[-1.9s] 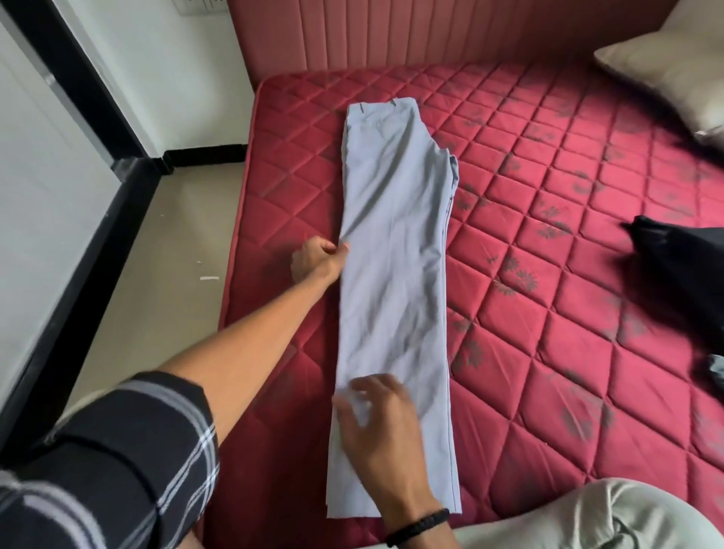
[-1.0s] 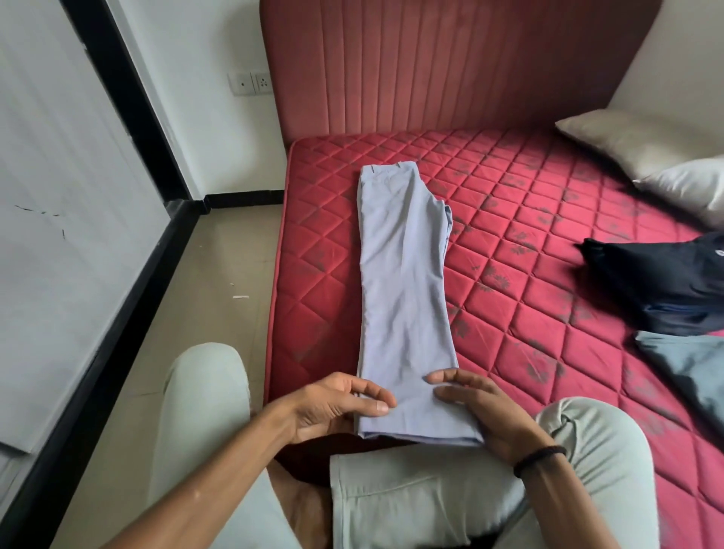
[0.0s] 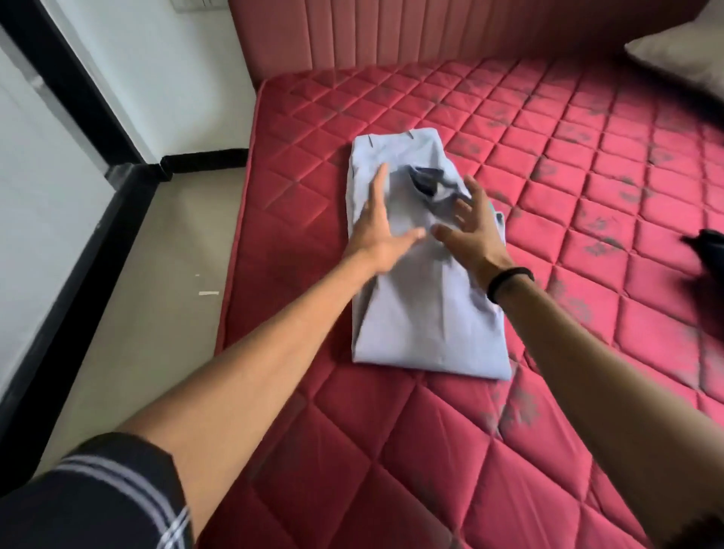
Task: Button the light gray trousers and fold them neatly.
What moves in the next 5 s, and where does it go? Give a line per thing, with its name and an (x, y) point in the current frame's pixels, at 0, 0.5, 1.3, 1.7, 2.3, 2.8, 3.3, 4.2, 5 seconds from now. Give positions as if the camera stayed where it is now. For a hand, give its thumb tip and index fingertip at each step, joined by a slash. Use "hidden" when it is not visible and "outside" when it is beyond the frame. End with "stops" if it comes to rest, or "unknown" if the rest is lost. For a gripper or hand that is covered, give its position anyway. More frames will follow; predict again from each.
light gray trousers: (428, 272) (424, 265) (461, 426) (422, 337) (426, 364) (446, 389) outside (429, 346) (455, 376)
left hand: (423, 239)/(394, 180) (385, 334)/(364, 333) (417, 362)/(389, 385) (367, 260)/(346, 285) (420, 344)/(412, 305) outside/(426, 480) outside (366, 274)/(324, 268) (543, 365)/(483, 315)
right hand: (432, 231)/(448, 191) (459, 342)/(482, 355) (486, 375)/(521, 388) (440, 242)/(442, 256) (436, 321)/(456, 297) (554, 493)/(573, 460) outside (388, 285)/(408, 242) (558, 317)/(527, 284)

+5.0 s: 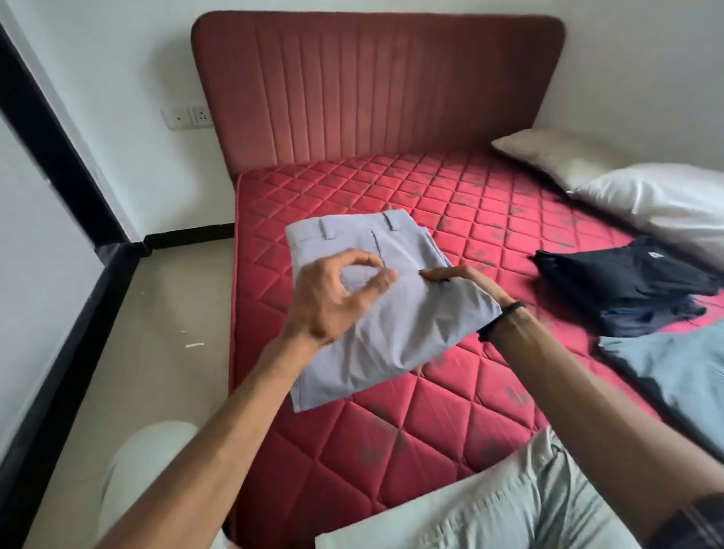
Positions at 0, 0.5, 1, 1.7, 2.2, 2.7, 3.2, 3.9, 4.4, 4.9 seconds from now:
light gray trousers: (379, 306) (410, 355) (441, 348) (441, 348) (441, 348) hidden hidden (310, 307) (302, 313) (302, 313)
folded gray-green trousers: (673, 374) (673, 374) (673, 374) (712, 385) (449, 305) (415, 361) (413, 363) (300, 272) stops
left hand: (393, 271)/(380, 268) (451, 391)/(435, 364) (635, 354)/(586, 355) (643, 347)/(630, 336) (395, 345)/(392, 335) (373, 388)/(360, 376) (397, 360)/(367, 357) (278, 284)/(253, 268) (484, 279)/(460, 286) (590, 274)/(573, 279)
right hand: (422, 278)/(412, 269) (465, 361)/(482, 373) (723, 399)/outside outside (506, 313)/(503, 309) (463, 365)/(477, 365) (470, 360)/(482, 361) (340, 270)/(349, 271) (606, 326)/(589, 340) (607, 277)/(638, 315)

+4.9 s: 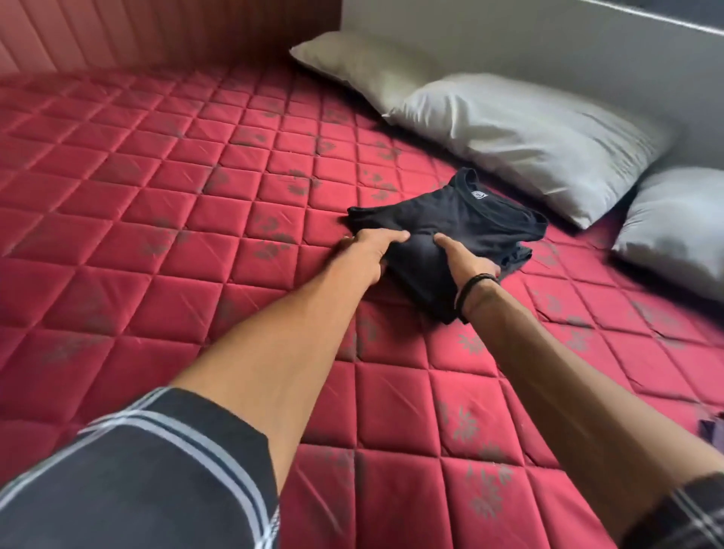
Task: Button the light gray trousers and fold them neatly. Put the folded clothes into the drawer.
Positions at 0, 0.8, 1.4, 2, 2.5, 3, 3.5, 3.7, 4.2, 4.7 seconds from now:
stack of folded black T-shirts: (447, 240) (133, 341) stops
folded shirt stack with blue shirt on top: outside outside outside (664, 533) (476, 502) outside outside stops
left hand: (408, 234)/(391, 241) (35, 491)/outside outside/(713, 521) outside outside outside unknown
right hand: (427, 236)/(466, 272) (220, 428)/(271, 354) outside outside outside outside unknown

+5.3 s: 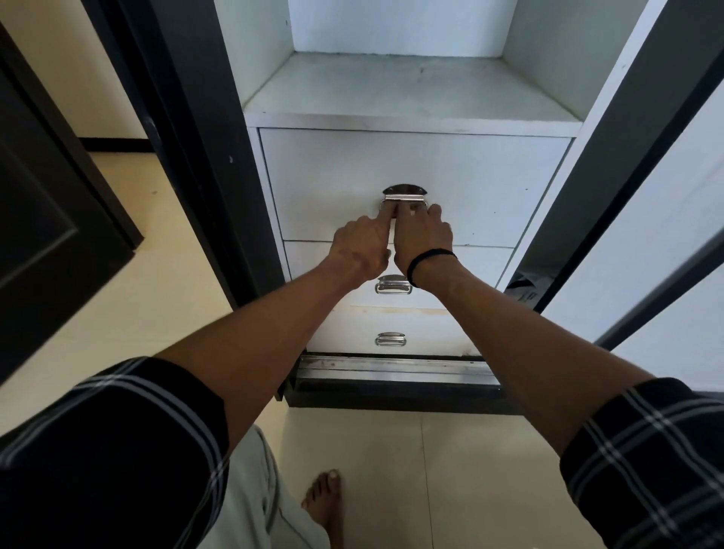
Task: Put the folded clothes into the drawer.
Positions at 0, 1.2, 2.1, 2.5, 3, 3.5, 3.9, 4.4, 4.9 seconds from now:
tall white drawer with metal handle: (405, 188) (416, 264) (420, 287) stops
left hand: (385, 248)/(387, 198) (388, 381)/(386, 351) outside unknown
right hand: (404, 237)/(404, 214) (412, 388)/(419, 356) outside unknown

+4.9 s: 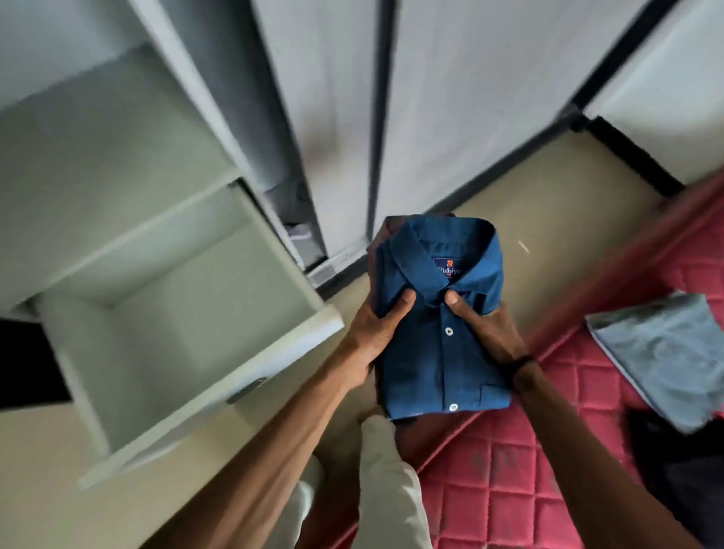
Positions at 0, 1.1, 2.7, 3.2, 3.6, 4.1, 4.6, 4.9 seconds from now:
folded shirt stack with blue shirt on top: (441, 317) (146, 322) (134, 331) (134, 331) hidden hidden hidden hidden
tall white drawer with metal handle: (192, 334) (192, 334) (199, 319) (176, 291) (143, 263) (149, 264) stops
shallow white drawer with metal handle: hidden hidden hidden hidden hidden (177, 286) (199, 288) (197, 286)
left hand: (409, 289)/(397, 273) (130, 324)/(113, 335) (217, 398)/(221, 392) (185, 348)/(191, 346) (133, 280)/(134, 277) (173, 310)/(171, 306) (199, 294)/(195, 298) (180, 289)/(187, 295)
right hand: (438, 295)/(440, 290) (129, 313)/(164, 307) (237, 396)/(231, 393) (206, 339)/(206, 329) (148, 258)/(159, 262) (205, 292)/(209, 284) stops

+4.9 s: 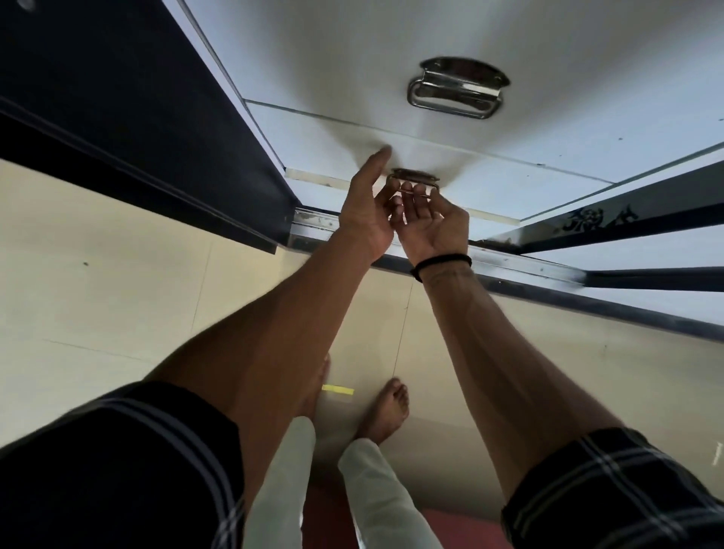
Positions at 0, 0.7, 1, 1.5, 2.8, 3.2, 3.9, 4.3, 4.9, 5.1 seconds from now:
stack of folded black T-shirts: hidden hidden hidden hidden outside outside outside outside (512, 352) (437, 269)
shallow white drawer with metal handle: (415, 173) (395, 286) (392, 290) (393, 267) stops
left hand: (398, 157)/(394, 173) (357, 372)/(350, 386) (351, 388)/(355, 421) (546, 442)/(519, 463) outside outside outside outside (455, 375)/(408, 285) (400, 293)/(366, 227)
right hand: (423, 187)/(418, 191) (381, 386)/(382, 385) (387, 401)/(387, 405) (551, 491)/(535, 492) outside outside outside outside (537, 397)/(496, 362) (462, 311)/(452, 280)

